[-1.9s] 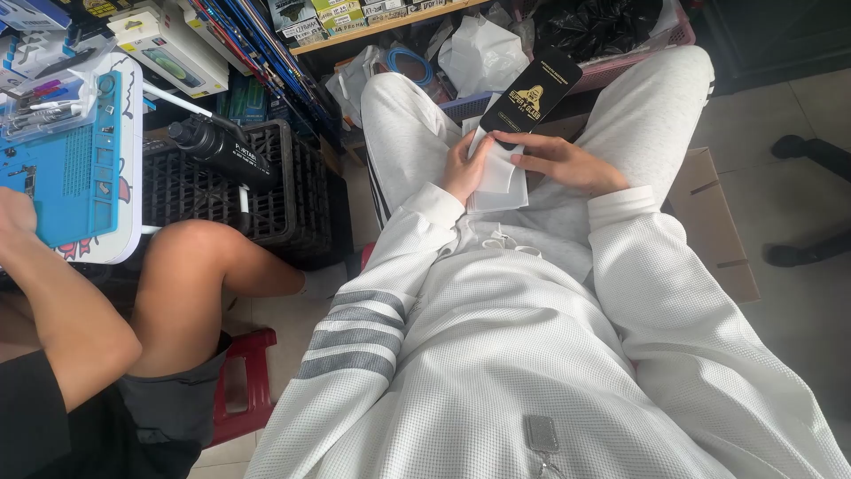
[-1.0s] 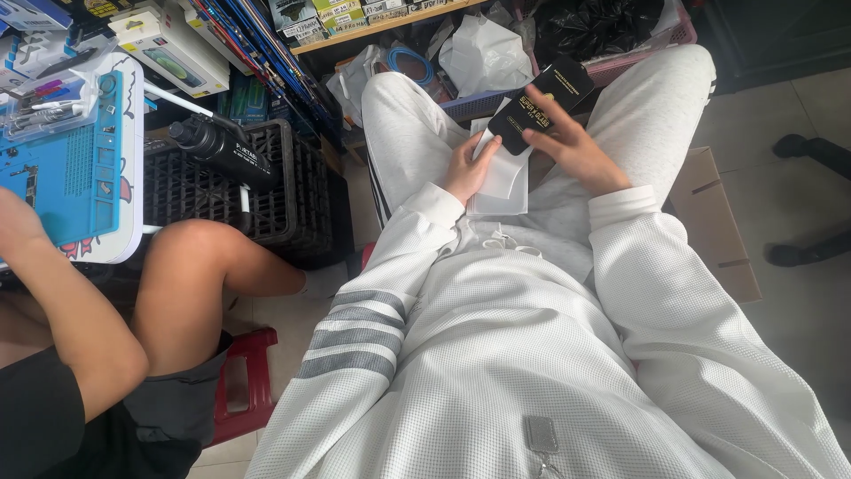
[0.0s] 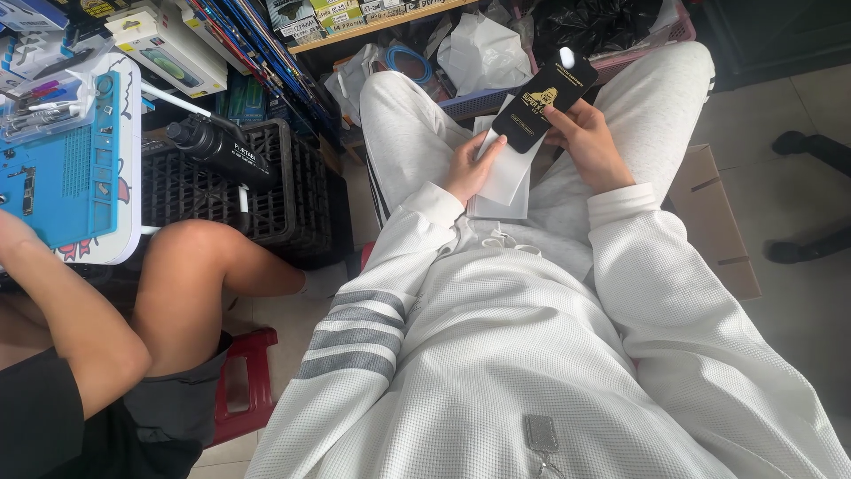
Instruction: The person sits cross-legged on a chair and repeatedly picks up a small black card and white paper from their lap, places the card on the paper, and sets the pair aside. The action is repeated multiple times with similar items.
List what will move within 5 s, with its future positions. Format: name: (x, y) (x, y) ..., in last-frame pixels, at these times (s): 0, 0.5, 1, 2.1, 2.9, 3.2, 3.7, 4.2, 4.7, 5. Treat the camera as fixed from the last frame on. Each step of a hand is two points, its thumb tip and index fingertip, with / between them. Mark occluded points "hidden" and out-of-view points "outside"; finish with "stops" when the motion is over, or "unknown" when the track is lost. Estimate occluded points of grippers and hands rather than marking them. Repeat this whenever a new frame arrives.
black screen protector card with gold print: (544, 100) (536, 115) (579, 77) (537, 108) hidden hidden hidden hidden hidden hidden
white paper sleeve: (505, 165) (503, 180) (512, 169) (509, 169) (535, 140) (720, 113) (678, 272) (664, 276) hidden hidden
white paper sleeve: hidden hidden hidden hidden (524, 173) (524, 173) (524, 173) (524, 173) (514, 167) (503, 165)
left hand: (508, 137)/(508, 141) (499, 129)/(501, 130) (508, 140)/(500, 160) (502, 137)/(498, 157) (490, 129)/(509, 142) (498, 144)/(515, 151) (504, 143)/(520, 154) (503, 144)/(519, 154) (500, 153)/(517, 143) (502, 147)/(509, 140)
right hand: (542, 104)/(536, 105) (535, 111)/(527, 114) (584, 85)/(583, 93) (556, 105)/(561, 77) (563, 103)/(567, 90) (778, 103)/(776, 90) (710, 267)/(713, 262) (689, 288)/(705, 283) (690, 81)/(690, 67) (542, 105)/(544, 99)

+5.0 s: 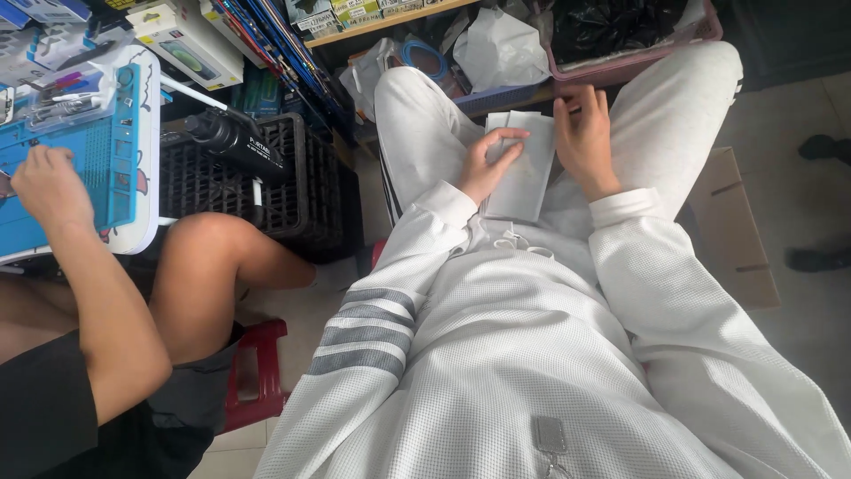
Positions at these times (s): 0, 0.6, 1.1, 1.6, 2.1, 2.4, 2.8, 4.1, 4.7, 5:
black screen protector card with gold print: hidden hidden hidden hidden (557, 96) (602, 88) (605, 83) (545, 105) (548, 106) (547, 112)
left hand: (518, 146)/(526, 138) (520, 141)/(523, 123) (518, 142)/(508, 135) (531, 146)/(530, 148) (517, 143)/(515, 147) (523, 140)/(525, 148) (515, 135)/(519, 139) (517, 128)/(506, 128) (514, 131)/(513, 128) (519, 132)/(519, 130)
right hand: (561, 103)/(563, 97) (552, 118)/(550, 113) (558, 100)/(551, 110) (541, 117)/(537, 125) (560, 103)/(552, 110) (640, 63)/(621, 57) (651, 51)/(627, 50) (529, 125)/(518, 95) (518, 148)/(500, 125) (557, 101)/(579, 57)

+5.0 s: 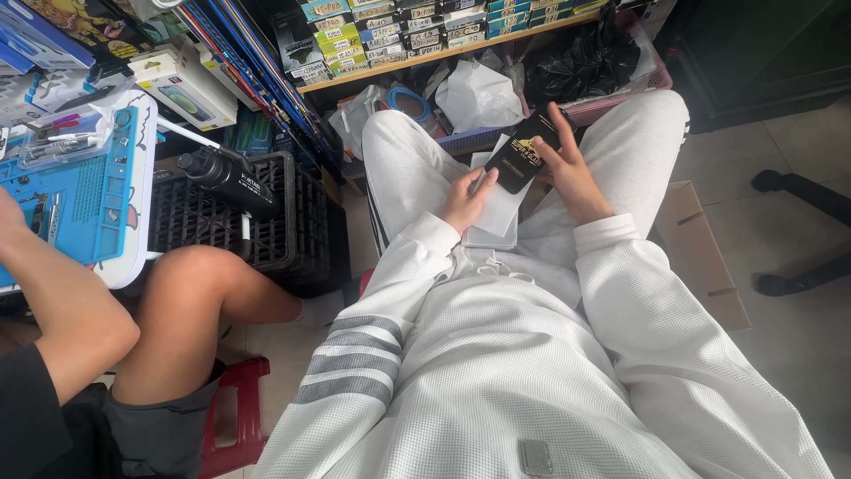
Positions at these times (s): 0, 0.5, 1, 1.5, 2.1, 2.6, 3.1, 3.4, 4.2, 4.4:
black screen protector card with gold print: (527, 149) (521, 140) (512, 136) (504, 130) (523, 144) stops
left hand: (503, 167)/(502, 165) (494, 159)/(490, 160) (490, 157)/(481, 158) (486, 153)/(481, 155) (499, 162)/(499, 163) (498, 163)/(501, 167) (489, 167)/(488, 168) (499, 165)/(497, 167) stops
right hand: (535, 139)/(553, 101) (512, 163)/(496, 148) (506, 162)/(496, 138) (508, 162)/(492, 168) (525, 150)/(528, 116) (526, 150)/(523, 122) (503, 177)/(488, 151) (514, 160)/(500, 142) (528, 150)/(527, 121) (543, 138)/(564, 100)

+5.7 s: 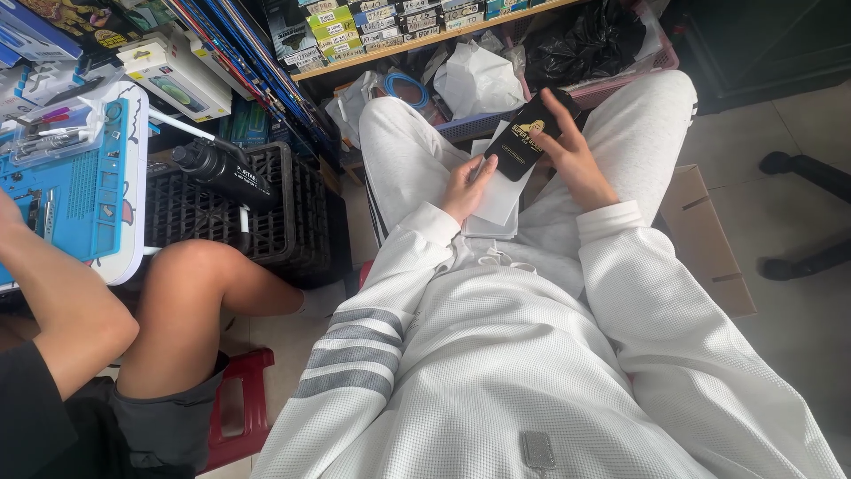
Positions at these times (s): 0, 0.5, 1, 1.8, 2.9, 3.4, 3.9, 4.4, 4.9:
black screen protector card with gold print: (531, 133) (531, 132) (527, 131) (510, 120) (527, 131) stops
left hand: (494, 158)/(505, 162) (501, 152)/(501, 155) (494, 154)/(496, 155) (486, 148)/(485, 146) (495, 152)/(498, 153) stops
right hand: (533, 131)/(541, 88) (524, 136)/(522, 102) (500, 176)/(483, 148) (501, 172)/(481, 154) (501, 166)/(484, 144) (541, 120)/(559, 84) (504, 167)/(486, 149) (529, 135)/(534, 96) (543, 122)/(551, 88)

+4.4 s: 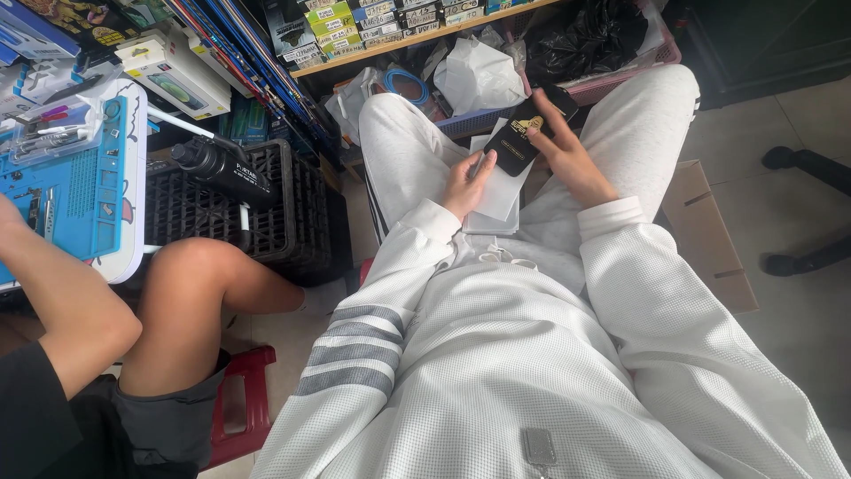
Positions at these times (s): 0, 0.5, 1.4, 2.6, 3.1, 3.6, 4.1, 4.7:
black screen protector card with gold print: (529, 129) (531, 130) (536, 138) (556, 109) (569, 97) (541, 119) (531, 131) (538, 115)
white paper sleeve: (501, 189) (502, 189) (501, 196) (502, 186) (504, 187) (504, 187) (505, 189) (513, 173)
left hand: (493, 153)/(499, 152) (501, 148)/(498, 151) (501, 146)/(502, 146) (506, 152)/(507, 151) (504, 159)/(511, 163) (502, 157)/(503, 174) (501, 156)/(500, 176) (506, 159)/(509, 159)
right hand: (531, 131)/(536, 91) (545, 117)/(553, 83) (540, 120)/(532, 116) (570, 102)/(562, 107) (589, 96)/(584, 91) (554, 112)/(546, 114) (538, 126)/(545, 99) (545, 124)/(549, 100)

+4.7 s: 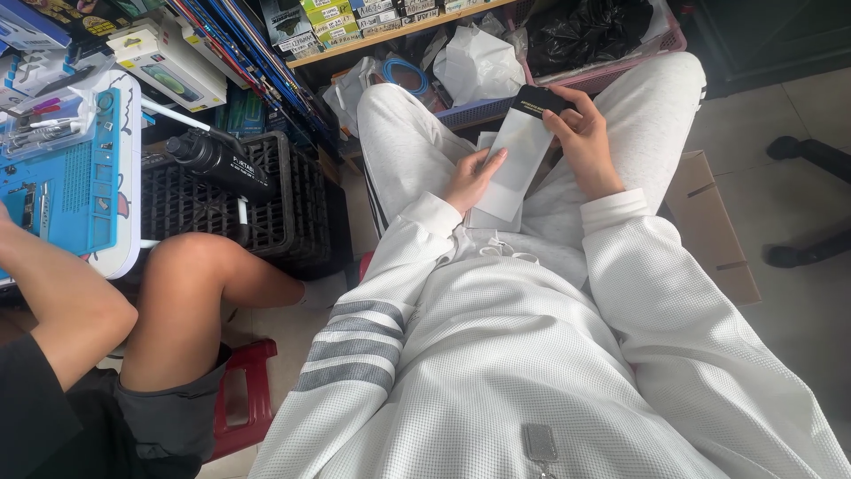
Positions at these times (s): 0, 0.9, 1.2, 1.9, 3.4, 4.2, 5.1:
white paper sleeve: (513, 165) (714, 125) (726, 235) (665, 281) hidden hidden hidden
left hand: (506, 151)/(509, 151) (496, 148)/(516, 160) (496, 149)/(516, 162) (499, 150)/(518, 156) (506, 153)/(496, 143) (525, 159)/(509, 148) (507, 157)/(500, 163)
right hand: (546, 115)/(550, 90) (773, 109)/(771, 105) (775, 242)/(777, 239) (683, 272)/(695, 271) (540, 113)/(530, 122) (525, 129)/(525, 147) (549, 108)/(546, 123)

